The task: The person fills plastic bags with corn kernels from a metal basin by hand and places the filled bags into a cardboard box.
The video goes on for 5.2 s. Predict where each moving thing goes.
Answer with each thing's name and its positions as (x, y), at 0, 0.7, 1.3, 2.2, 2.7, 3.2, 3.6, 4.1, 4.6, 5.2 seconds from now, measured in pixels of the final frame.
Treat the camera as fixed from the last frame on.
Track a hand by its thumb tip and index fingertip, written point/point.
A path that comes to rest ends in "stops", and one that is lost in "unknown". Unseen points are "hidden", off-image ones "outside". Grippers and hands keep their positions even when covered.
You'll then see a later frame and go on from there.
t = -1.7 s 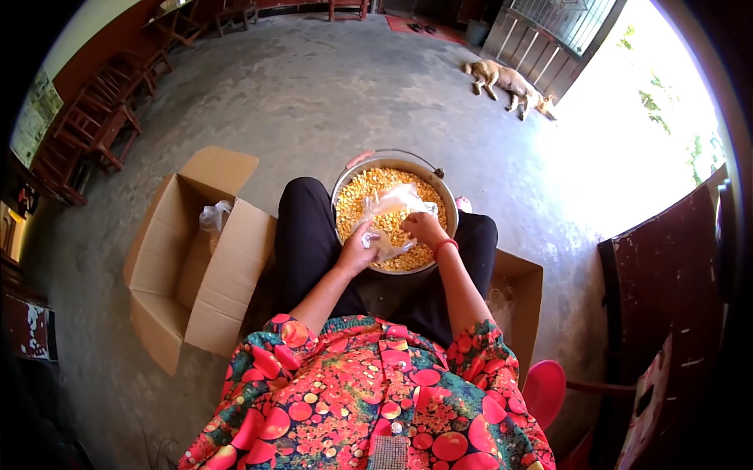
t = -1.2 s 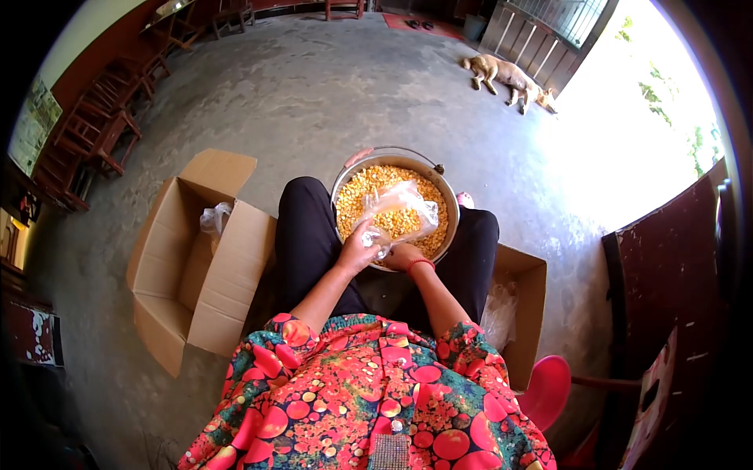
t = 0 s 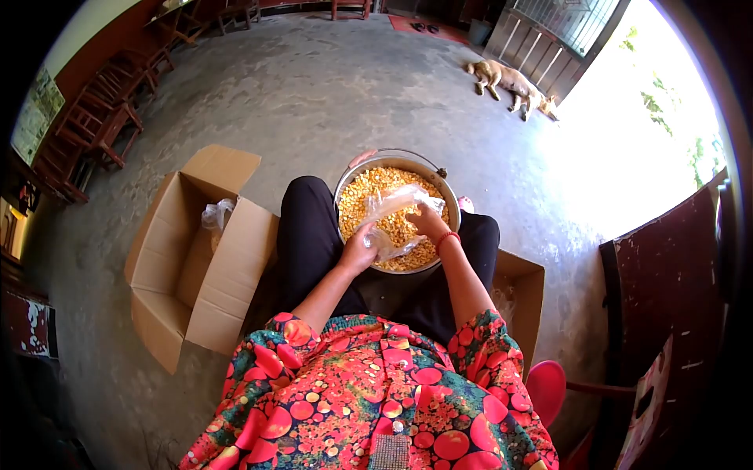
clear plastic bag with corn kernels: (397, 219) (398, 182) (400, 206) (397, 206) (396, 205) (399, 210) (398, 208) (393, 205) (396, 210) (398, 210)
left hand: (375, 246)/(373, 220) (371, 208)/(366, 172) (370, 229)/(371, 199) (374, 238)/(372, 212) (377, 238)/(375, 207) (385, 242)/(378, 211) (382, 242)/(375, 211) stops
right hand: (406, 218)/(411, 205) (420, 172)/(434, 142) (374, 251)/(378, 242) (396, 235)/(394, 242) (404, 215)/(399, 222) (374, 257)/(380, 251) (388, 253)/(389, 258) (396, 206)/(395, 215) (399, 258)/(398, 252) (380, 256)/(382, 256)

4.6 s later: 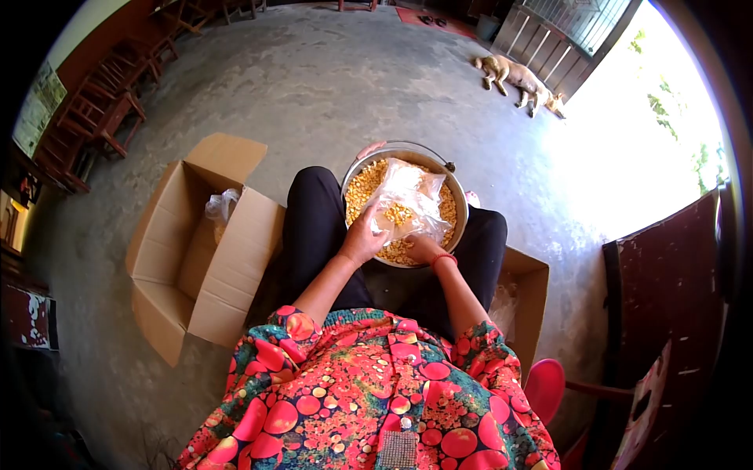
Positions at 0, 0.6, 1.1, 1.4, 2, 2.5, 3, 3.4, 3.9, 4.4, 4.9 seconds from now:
right hand: (406, 252)/(404, 246) (386, 249)/(388, 249) (406, 220)/(406, 229) (404, 205)/(403, 206) (382, 252)/(387, 244) (392, 248)/(393, 253) (400, 211)/(400, 206) (410, 250)/(409, 247) (376, 247)/(380, 241) (405, 237)/(410, 245) (426, 208)/(422, 211)

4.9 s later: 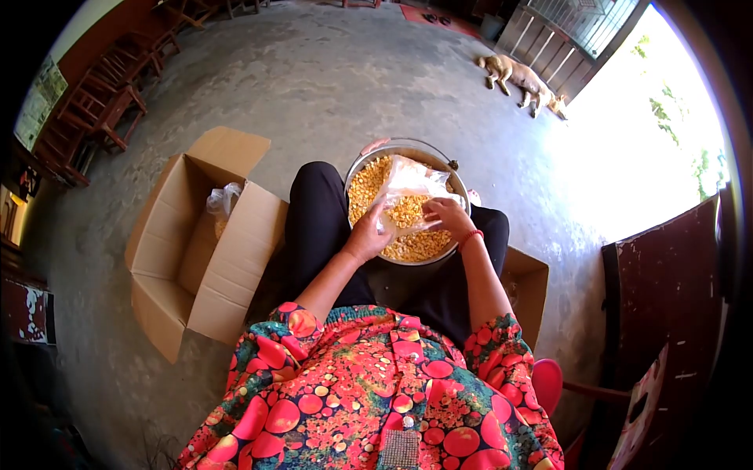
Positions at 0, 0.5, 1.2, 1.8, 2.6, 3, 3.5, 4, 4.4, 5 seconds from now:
clear plastic bag with corn kernels: (409, 199) (415, 202) (414, 201) (412, 196) (412, 201) (412, 200) (413, 203) (423, 201) (445, 233) (395, 235)
left hand: (392, 232)/(387, 197) (393, 232)/(386, 196) (391, 231)/(388, 198) (390, 231)/(388, 198) (389, 232)/(389, 199) (389, 231)/(389, 198) (385, 228)/(390, 201) (372, 209)/(390, 201) (398, 184)/(411, 170) (398, 265)/(397, 214)
right hand: (429, 205)/(425, 209) (390, 246)/(395, 233) (406, 241)/(406, 247) (406, 234)/(400, 235) (379, 244)/(380, 231) (420, 243)/(411, 240) (442, 211)/(447, 213) (463, 214)/(455, 208) (481, 210)/(481, 178) (416, 222)/(411, 212)

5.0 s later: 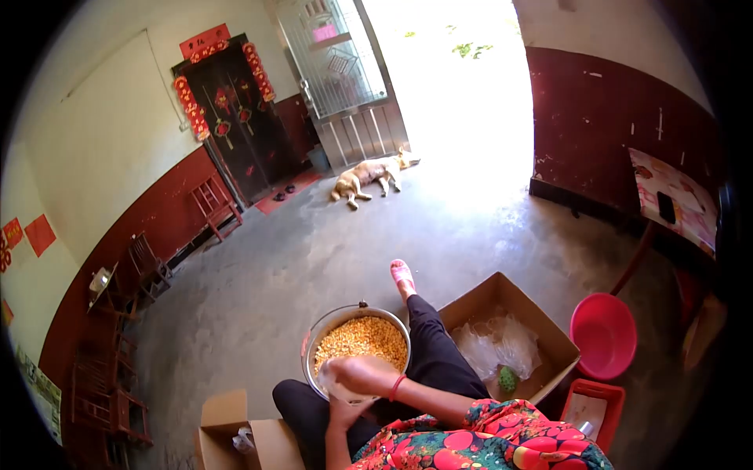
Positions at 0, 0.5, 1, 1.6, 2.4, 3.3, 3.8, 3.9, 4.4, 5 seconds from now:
clear plastic bag with corn kernels: (342, 389) (352, 380) (379, 387) (376, 387) (350, 391) (376, 400) (358, 402) (364, 397) (369, 384) (334, 392)
left hand: (370, 400)/(342, 374) (343, 382)/(344, 376) (376, 390)/(368, 376) (379, 394)/(360, 373) (348, 388)/(348, 383) (365, 393)/(365, 389) (368, 393)/(367, 385) (372, 390)/(371, 387) (363, 386)/(368, 388) (320, 385)/(337, 384)
right hand: (334, 377)/(330, 373) (360, 371)/(353, 359) (363, 401)/(360, 387) (356, 377)/(348, 377) (336, 387)/(326, 380) (374, 399)/(354, 380) (350, 394)/(337, 377) (360, 390)/(356, 371) (387, 366)/(385, 346) (399, 384)/(392, 377)

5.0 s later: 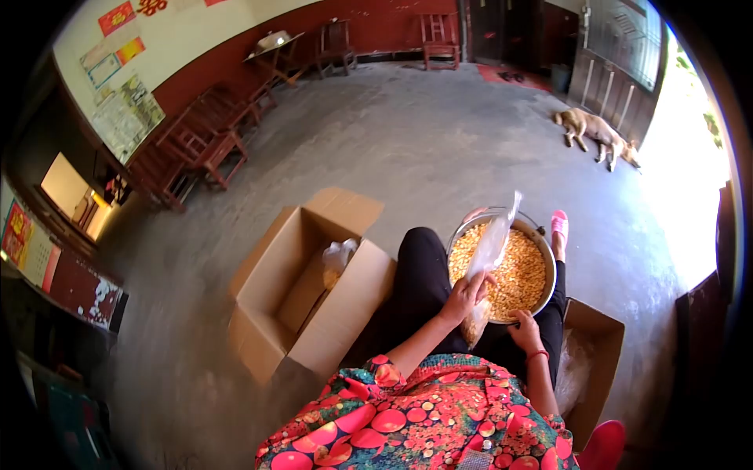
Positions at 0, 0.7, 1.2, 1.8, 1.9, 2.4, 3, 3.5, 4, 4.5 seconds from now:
clear plastic bag with corn kernels: (480, 288) (304, 247) (335, 251) (341, 260) (343, 269) (323, 255) stops
left hand: (482, 272)/(493, 285) (278, 209)/(303, 226) (336, 244)/(341, 243) (334, 241)/(343, 238) (336, 252)/(348, 250) (321, 285)/(324, 285) (486, 257)/(495, 254) (494, 309)/(497, 308) stops
right hand: (511, 327)/(513, 316) (513, 326)/(513, 319) (513, 326)/(511, 320) (512, 327)/(510, 321) (511, 327)/(509, 321) (510, 327)/(508, 321) (510, 328)/(507, 322) (511, 329)/(507, 321) (567, 315)/(566, 311) (520, 419)/(518, 420)

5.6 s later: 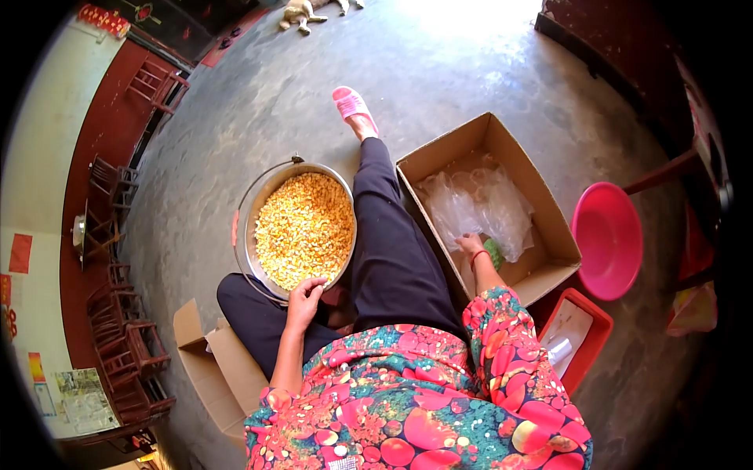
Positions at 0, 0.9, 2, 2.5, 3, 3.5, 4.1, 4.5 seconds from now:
empty clear plastic bag: (467, 228) (277, 280) (272, 284) (283, 285) (283, 298) (293, 293) (295, 290) (293, 286)
left hand: (321, 288)/(325, 283) (280, 289)/(279, 277) (252, 278)/(225, 274) (240, 298)/(241, 295) (258, 305)/(255, 300) (285, 296)/(284, 290) (297, 294)/(279, 275) (295, 300)/(272, 278)
right hand: (455, 242)/(461, 236) (314, 295)/(306, 282) (303, 269)/(281, 267) (345, 279)/(331, 270) (289, 280)/(289, 273) (286, 277)/(289, 274) (283, 277)/(283, 274) (290, 259)/(292, 255)

